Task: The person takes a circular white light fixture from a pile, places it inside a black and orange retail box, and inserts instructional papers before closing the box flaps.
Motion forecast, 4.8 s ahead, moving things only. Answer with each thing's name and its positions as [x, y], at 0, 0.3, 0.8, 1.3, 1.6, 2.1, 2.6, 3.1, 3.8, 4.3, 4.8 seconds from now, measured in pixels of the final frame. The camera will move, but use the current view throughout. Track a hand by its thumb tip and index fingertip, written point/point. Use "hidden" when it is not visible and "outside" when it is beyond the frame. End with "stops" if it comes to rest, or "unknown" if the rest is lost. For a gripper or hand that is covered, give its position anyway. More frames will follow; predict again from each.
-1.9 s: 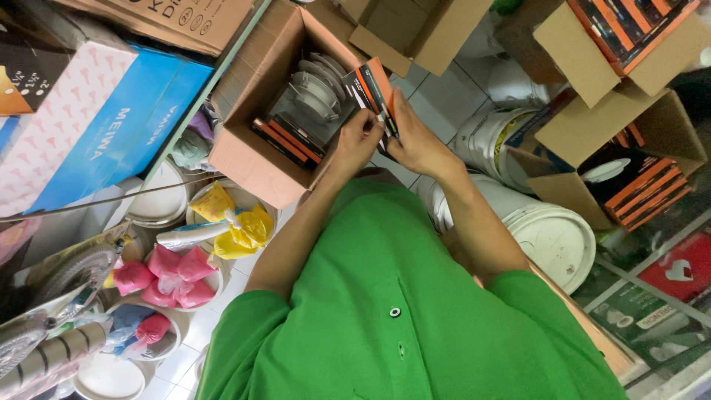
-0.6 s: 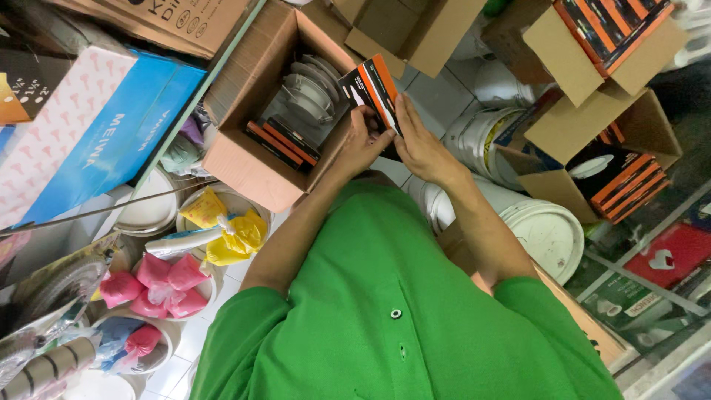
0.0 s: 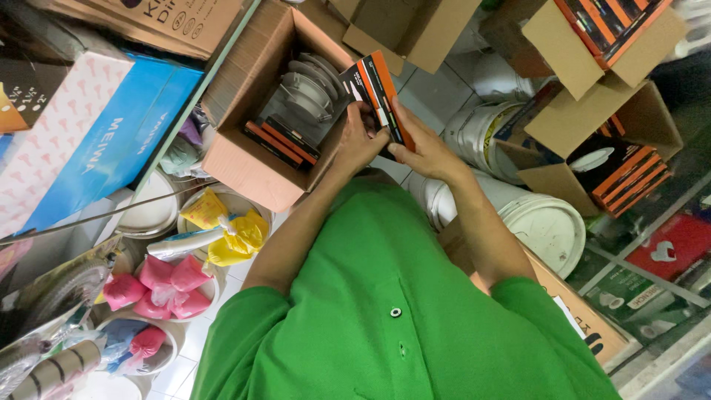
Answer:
black and orange retail box: [374, 96] [374, 94] [368, 93] [364, 97] [365, 98] [362, 97] [359, 94] [372, 130] [331, 148] [345, 110] [364, 78]
left hand: [384, 131]/[366, 110] [380, 126]/[364, 107] [364, 108]/[364, 118] [362, 114]/[359, 120] [359, 118]/[358, 125] [356, 117]/[353, 125] [364, 121]/[361, 122] [345, 136]/[326, 100] [324, 154]/[295, 131] [319, 138]/[279, 112] [346, 107]/[333, 91]
right hand: [392, 150]/[397, 98] [392, 148]/[398, 98] [385, 144]/[392, 94] [378, 149]/[387, 98] [378, 148]/[386, 99] [372, 151]/[382, 100] [374, 139]/[384, 95] [412, 157]/[396, 107] [339, 157]/[343, 107] [380, 111]/[391, 67] [411, 86]/[412, 31]

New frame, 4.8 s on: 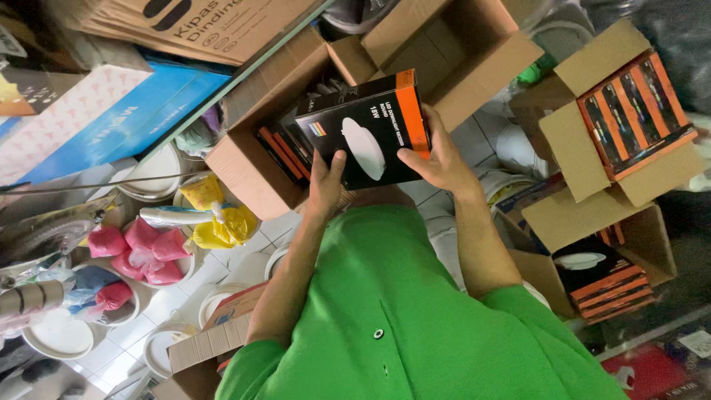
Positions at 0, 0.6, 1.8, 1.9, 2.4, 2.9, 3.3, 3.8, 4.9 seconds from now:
black and orange retail box: [364, 131] [360, 97] [440, 73] [434, 82] [444, 62] [428, 46] [433, 41] [421, 45] [410, 55]
left hand: [342, 151]/[336, 132] [332, 132]/[306, 104] [412, 125]/[406, 99] [411, 113]/[404, 89] [417, 109]/[408, 64] [412, 84]/[404, 68] [407, 68]/[404, 61] [406, 88]/[410, 57] [404, 136]/[403, 100]
right hand: [403, 153]/[417, 105] [425, 135]/[448, 87] [450, 108]/[469, 90] [450, 104]/[460, 80] [447, 71]/[442, 57] [426, 63]/[453, 55] [413, 51]/[413, 54] [408, 68]/[412, 58] [410, 111]/[411, 95]

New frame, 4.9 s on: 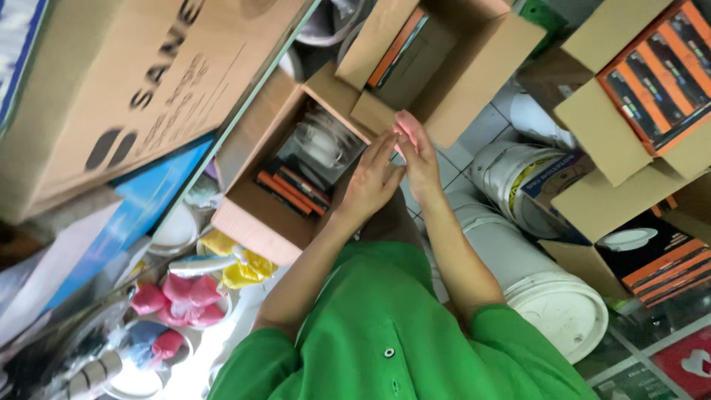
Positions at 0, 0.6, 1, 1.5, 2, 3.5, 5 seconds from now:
left hand: [402, 170]/[393, 133] [340, 225]/[339, 197] [349, 229]/[341, 206] [355, 227]/[346, 199] [356, 230]/[350, 203] [387, 239]/[395, 216] [448, 351]/[481, 341]
right hand: [404, 138]/[402, 116] [349, 203]/[352, 178] [345, 208]/[358, 184] [350, 200]/[359, 183] [353, 204]/[362, 185] [389, 205]/[408, 184] [451, 355]/[488, 348]

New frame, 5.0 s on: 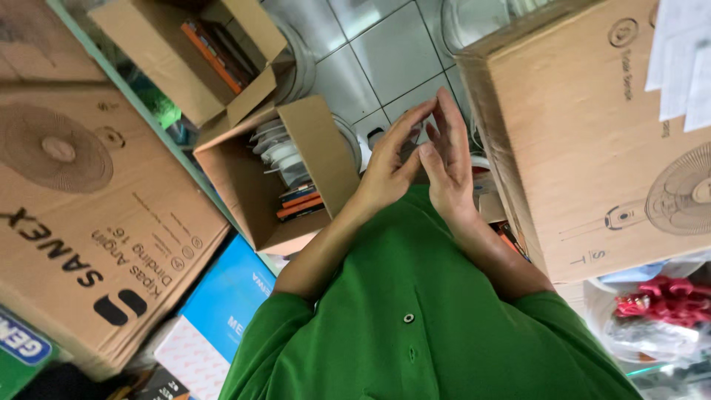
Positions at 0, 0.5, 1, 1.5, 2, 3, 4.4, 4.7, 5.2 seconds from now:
left hand: [427, 147]/[428, 103] [464, 179]/[478, 136] [500, 213]/[530, 180] [536, 265]/[570, 245] [532, 319]/[551, 308] [494, 309]/[516, 298] [486, 300]/[505, 298] [484, 297]/[503, 297] [478, 292]/[498, 291]
right hand: [426, 146]/[447, 96] [465, 185]/[500, 144] [501, 225]/[541, 194] [536, 277]/[577, 257] [543, 318]/[554, 311] [522, 305]/[540, 301] [483, 269]/[488, 263] [481, 264]/[478, 260] [512, 309]/[511, 308]

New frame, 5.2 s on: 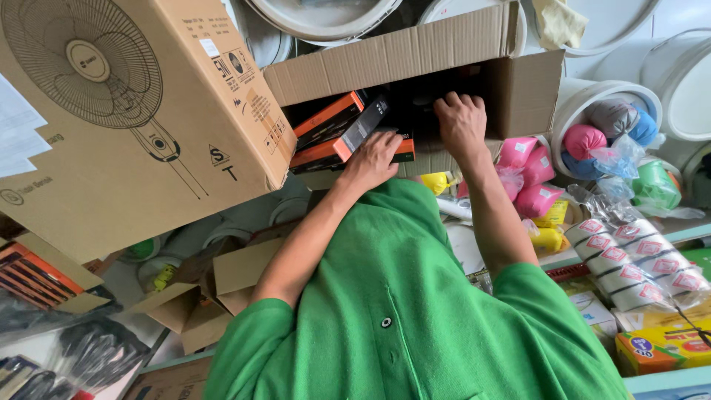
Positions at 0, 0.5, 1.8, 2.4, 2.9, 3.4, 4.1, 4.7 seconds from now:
flattened black and orange box: [435, 102] [431, 116] [413, 82] [420, 74] [420, 91] [421, 92] [421, 53] [408, 54]
flattened black and orange box: hidden hidden hidden [456, 110] [428, 111] [425, 109] [436, 64] [430, 66]
left hand: [395, 163]/[399, 137] [397, 163]/[396, 130] [355, 115]/[344, 103] [355, 114]/[342, 101] [361, 126]/[355, 110] [373, 133]/[374, 109] [366, 108]/[359, 87] [364, 108]/[355, 86]
right hand: [439, 111]/[439, 111] [473, 135]/[475, 126] [409, 83]/[411, 68] [431, 109]/[430, 100] [424, 142]/[424, 136] [412, 140]/[421, 127] [404, 85]/[405, 66] [443, 93]/[444, 79]

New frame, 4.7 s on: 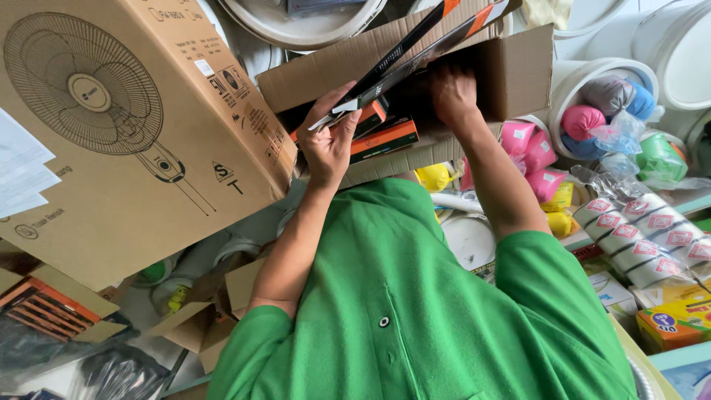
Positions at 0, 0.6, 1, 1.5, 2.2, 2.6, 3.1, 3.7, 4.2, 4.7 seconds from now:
flattened black and orange box: [394, 53] [362, 55] [367, 58] [366, 57] [383, 93] [355, 35] [351, 34] [353, 33] [348, 38] [346, 34]
flattened black and orange box: [417, 62] [388, 63] [391, 64] [391, 62] [390, 102] [384, 32] [384, 23] stops
bunch of flattened black and orange boxes: hidden [420, 98] [404, 92] [454, 112] [409, 123] [385, 69] [381, 58] [387, 58] [378, 64] [377, 61]
left hand: [356, 110]/[345, 89] [335, 112]/[324, 91] [341, 113]/[329, 92] [338, 113]/[327, 91] [380, 156]/[333, 92] [328, 100]/[309, 85] [330, 102]/[320, 94] [331, 105]/[315, 91] [325, 108]/[317, 98] [324, 103]/[315, 94]
right hand: [434, 88]/[433, 74] [445, 115]/[441, 97] [427, 91]/[416, 74] [446, 141]/[445, 117] [384, 156]/[386, 116] [476, 106]/[477, 86] [415, 64]/[412, 57] [428, 80]/[426, 63] [430, 68]/[432, 51] [459, 86]/[456, 86]

